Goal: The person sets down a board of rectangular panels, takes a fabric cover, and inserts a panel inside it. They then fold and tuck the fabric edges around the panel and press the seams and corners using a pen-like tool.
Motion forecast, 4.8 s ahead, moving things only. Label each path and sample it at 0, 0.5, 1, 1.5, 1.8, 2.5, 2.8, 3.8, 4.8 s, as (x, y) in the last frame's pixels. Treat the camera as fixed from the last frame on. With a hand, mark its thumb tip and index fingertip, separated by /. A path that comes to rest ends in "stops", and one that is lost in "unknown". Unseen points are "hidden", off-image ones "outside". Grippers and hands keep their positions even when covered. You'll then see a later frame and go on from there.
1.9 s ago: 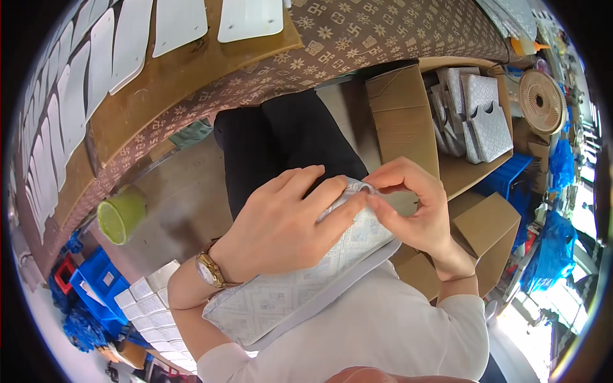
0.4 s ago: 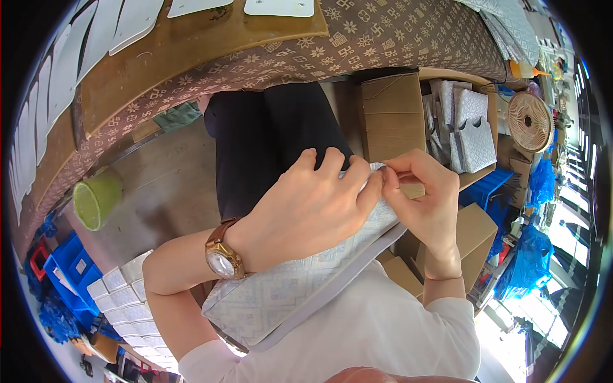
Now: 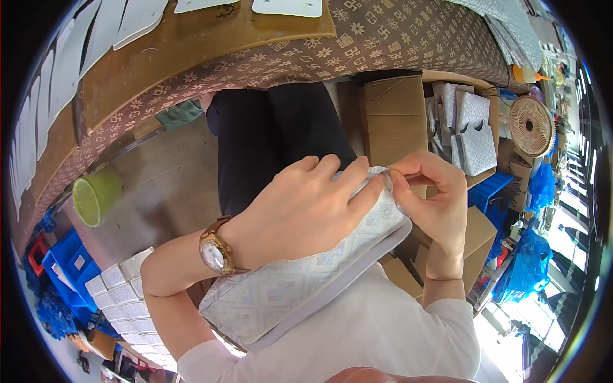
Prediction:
silver patterned fabric cover: (306, 265) (315, 252) (342, 268) (356, 265) (360, 265) (353, 267) (351, 267) (310, 258) (279, 239)
left hand: (346, 204)/(363, 181) (357, 202)/(368, 161) (363, 241)/(387, 213) (366, 241)/(392, 216) (367, 241)/(392, 219) (361, 249)/(385, 222) (360, 247)/(386, 225) (289, 206)/(323, 157) (202, 244)/(166, 174)
right hand: (398, 177)/(394, 169) (389, 177)/(380, 169) (398, 225)/(396, 215) (395, 222)/(389, 209) (400, 221)/(392, 210) (396, 223)/(387, 217) (395, 224)/(386, 220) (386, 200)/(371, 179) outside

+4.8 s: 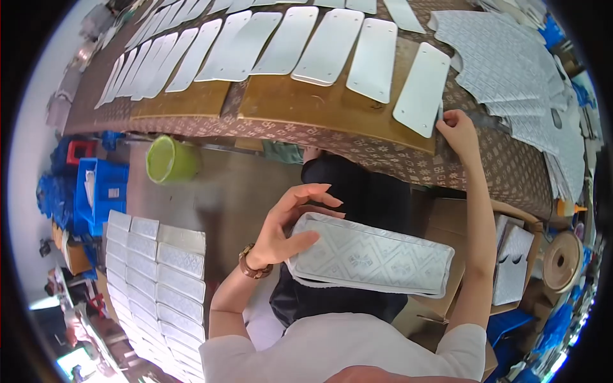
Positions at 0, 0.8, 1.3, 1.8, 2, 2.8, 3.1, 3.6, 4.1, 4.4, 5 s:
silver patterned fabric cover: (369, 255) (368, 268) (364, 272) (356, 260) (353, 255) (336, 244) (346, 237) (341, 230) stops
white pen-like tool: (441, 108) (466, 148) (377, 269) (355, 270) (352, 267) (337, 270) (350, 235) (337, 234) stops
left hand: (316, 237)/(324, 185) (313, 248)/(332, 218) (313, 258)/(322, 223) (294, 273)/(298, 252) (287, 267)/(294, 246) (282, 260)/(290, 247) (288, 234)/(297, 220) (285, 222)/(294, 214) (292, 226)/(296, 215) (285, 227)/(297, 214) (290, 223)/(299, 210)
right hand: (441, 117)/(446, 117) (441, 139)/(432, 140) (339, 262)/(351, 256) (323, 260)/(336, 258) (321, 256)/(334, 254) (309, 257)/(318, 252) (320, 228)/(329, 221) (312, 224)/(321, 220) (314, 223)/(323, 219) (312, 225)/(322, 224) (316, 222)/(324, 219)

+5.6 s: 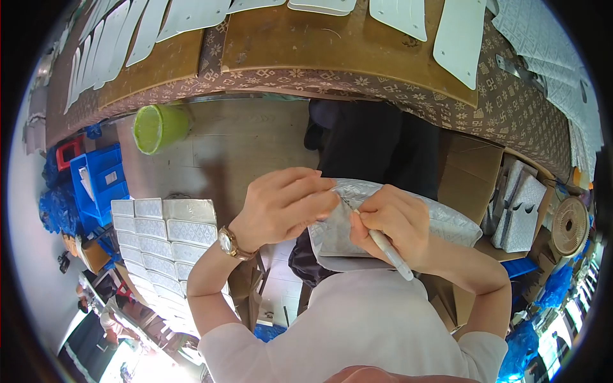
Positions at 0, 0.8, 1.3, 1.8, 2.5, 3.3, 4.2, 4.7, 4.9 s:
silver patterned fabric cover: (389, 226) (394, 235) (394, 236) (403, 239) (507, 264) (436, 261) (425, 242) (423, 237) (429, 236)
white pen-like tool: (382, 243) (382, 252) (394, 253) (517, 203) (570, 207) (510, 247) (404, 170) (446, 173) (460, 208)
left hand: (327, 210)/(333, 192) (326, 222)/(333, 203) (329, 235)/(328, 209) (344, 216)/(365, 185) (412, 359)/(452, 332) (408, 239)/(374, 191) (377, 227)/(364, 196) (383, 233)/(356, 196) (376, 244)/(357, 232)
right hand: (355, 215)/(369, 220) (356, 221)/(378, 235) (361, 222)/(378, 231) (507, 162)/(470, 157) (582, 178)/(557, 154) (489, 234)/(456, 215) (381, 193)/(378, 183) (399, 196)/(397, 174) (413, 216)/(416, 203)

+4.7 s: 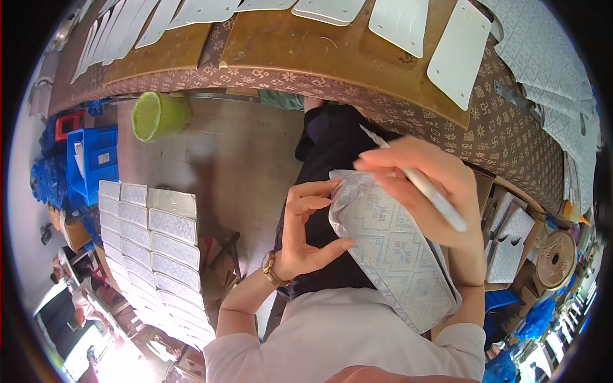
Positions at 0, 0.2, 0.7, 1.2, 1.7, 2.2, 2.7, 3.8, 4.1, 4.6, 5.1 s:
white pen-like tool: (421, 183) (436, 222) (419, 225) (412, 223) (409, 223) (400, 228) (394, 230) (394, 235) (390, 235) (403, 236) (418, 235)
left hand: (354, 243)/(329, 202) (346, 255)/(325, 238) (339, 248)/(345, 244) (325, 259)/(307, 224) (325, 248)/(302, 216) (314, 240)/(297, 225) (307, 248)/(295, 236) (303, 234)/(293, 217) (298, 236)/(284, 223) (308, 239)/(305, 230) (319, 236)/(318, 216)
right hand: (370, 203)/(369, 180) (383, 226)/(387, 211) (373, 219)/(403, 225) (372, 219)/(402, 226) (370, 218)/(401, 227) (362, 221)/(392, 229) (357, 225)/(389, 232) (357, 224)/(384, 232) (352, 226)/(381, 234) (363, 221)/(395, 233) (374, 218)/(405, 230)

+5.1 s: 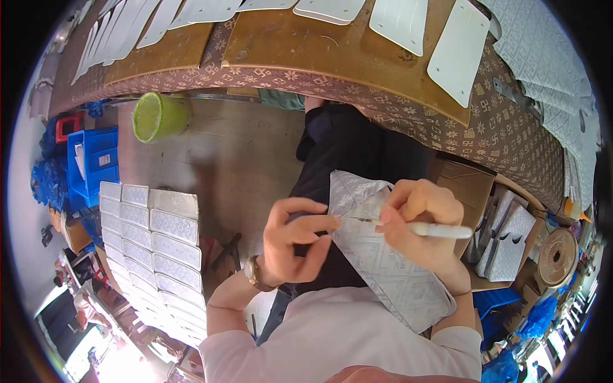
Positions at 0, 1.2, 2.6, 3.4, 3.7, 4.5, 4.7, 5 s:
silver patterned fabric cover: (391, 252) (386, 237) (359, 252) (373, 244) (369, 241) (368, 239) (369, 239) (372, 246)
white pen-like tool: (421, 229) (512, 110) stops
left hand: (322, 233)/(322, 212) (315, 240)/(299, 174) (276, 195)/(283, 192) (310, 224)/(327, 194) (301, 235)/(325, 195) (292, 234)/(308, 203) (291, 234)/(311, 203) (299, 247)/(324, 214)
right hand: (378, 213)/(408, 225) (426, 234)/(428, 208) (403, 250)/(423, 234) (416, 235)/(431, 224) (409, 230)/(422, 220) (410, 226)/(422, 217) (410, 226)/(421, 217) (409, 232)/(423, 223)

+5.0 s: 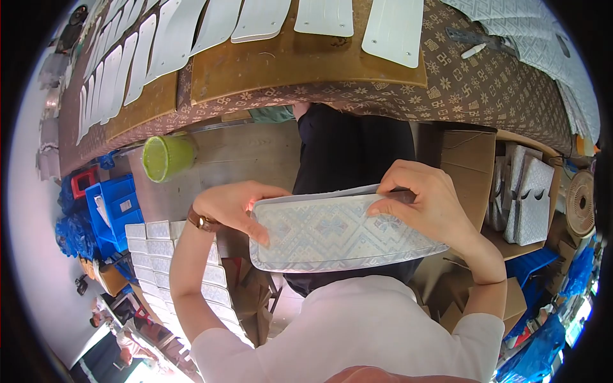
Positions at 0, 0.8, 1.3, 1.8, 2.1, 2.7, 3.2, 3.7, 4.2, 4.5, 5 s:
silver patterned fabric cover: (342, 230) (366, 239) (375, 248) (366, 276) stops
left hand: (271, 241)/(297, 209) (349, 244)/(367, 212) (355, 256)/(376, 217) (339, 287)/(365, 245) (342, 289)/(371, 243) (344, 287)/(371, 243) (341, 289)/(369, 243) (343, 293)/(373, 247) (341, 294)/(368, 249) (340, 291)/(368, 250) (361, 263)/(372, 245)
right hand: (377, 209)/(391, 197) (440, 226)/(443, 210) (437, 236)/(442, 213) (431, 257)/(433, 245) (431, 243)/(429, 240) (429, 245)/(430, 241) (424, 261)/(434, 248) (429, 257)/(438, 251) stops

